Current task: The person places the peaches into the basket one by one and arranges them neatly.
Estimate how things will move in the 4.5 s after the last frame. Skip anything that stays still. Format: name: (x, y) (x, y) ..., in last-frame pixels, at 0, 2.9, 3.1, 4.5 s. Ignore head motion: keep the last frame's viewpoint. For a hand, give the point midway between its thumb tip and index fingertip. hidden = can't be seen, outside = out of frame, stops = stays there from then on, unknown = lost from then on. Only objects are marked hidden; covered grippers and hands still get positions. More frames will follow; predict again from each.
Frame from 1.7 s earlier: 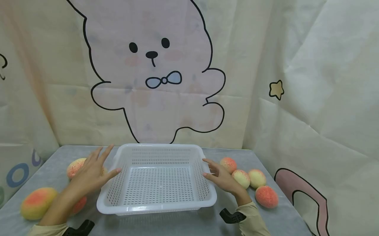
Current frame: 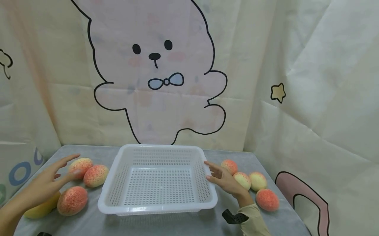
yellow peach with red blush: (41, 206) hidden (35, 198) (61, 174)

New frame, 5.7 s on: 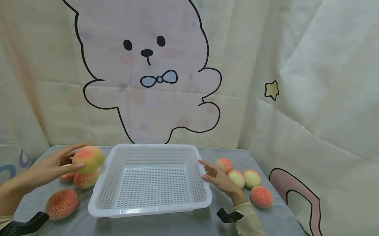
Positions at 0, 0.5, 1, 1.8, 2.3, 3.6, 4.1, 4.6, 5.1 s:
yellow peach with red blush: (88, 160) (99, 156) (109, 155) (123, 154) (128, 156) (130, 171) stops
left hand: (87, 153) (98, 151) (110, 150) (125, 150) (131, 154) (131, 167) (133, 159) (123, 151) (112, 152)

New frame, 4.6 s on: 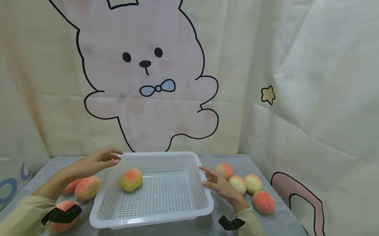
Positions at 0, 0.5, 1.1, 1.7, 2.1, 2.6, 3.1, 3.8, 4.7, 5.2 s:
left hand: (123, 159) (112, 160) (96, 166) (85, 171) (81, 176) (73, 179) (65, 183) (63, 194) (63, 207) (64, 207)

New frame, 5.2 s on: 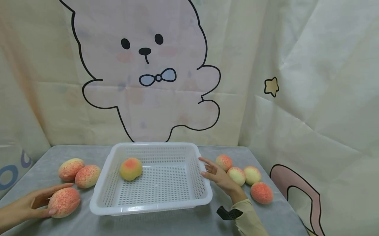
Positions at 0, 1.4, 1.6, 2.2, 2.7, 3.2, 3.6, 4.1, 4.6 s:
speckled pink and cream peach: (64, 203) (65, 190) (66, 187) (71, 176) (82, 170) (93, 163) (103, 157) (111, 158) (121, 161)
left hand: (65, 196) (64, 182) (66, 179) (71, 169) (79, 163) (90, 156) (102, 153) (110, 154) (122, 158)

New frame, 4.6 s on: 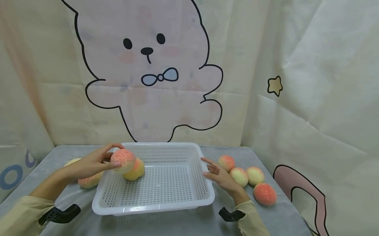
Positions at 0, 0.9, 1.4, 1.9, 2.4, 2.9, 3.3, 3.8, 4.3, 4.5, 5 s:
speckled pink and cream peach: (123, 161) (130, 176) (128, 181) (127, 186) (126, 189) (129, 188) (133, 188) stops
left hand: (124, 157) (134, 172) (133, 179) (131, 185) (131, 187) (130, 182) (128, 172) (118, 164) (106, 162) (99, 157) (83, 152)

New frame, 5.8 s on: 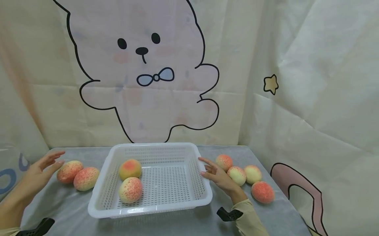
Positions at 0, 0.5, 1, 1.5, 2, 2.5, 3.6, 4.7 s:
speckled pink and cream peach: (70, 172) (70, 172) (69, 172) (69, 172) (67, 172) (65, 173) (51, 160) (78, 147)
left hand: (65, 155) (68, 161) (71, 167) (74, 169) (69, 171) (68, 170) (51, 158) (80, 146)

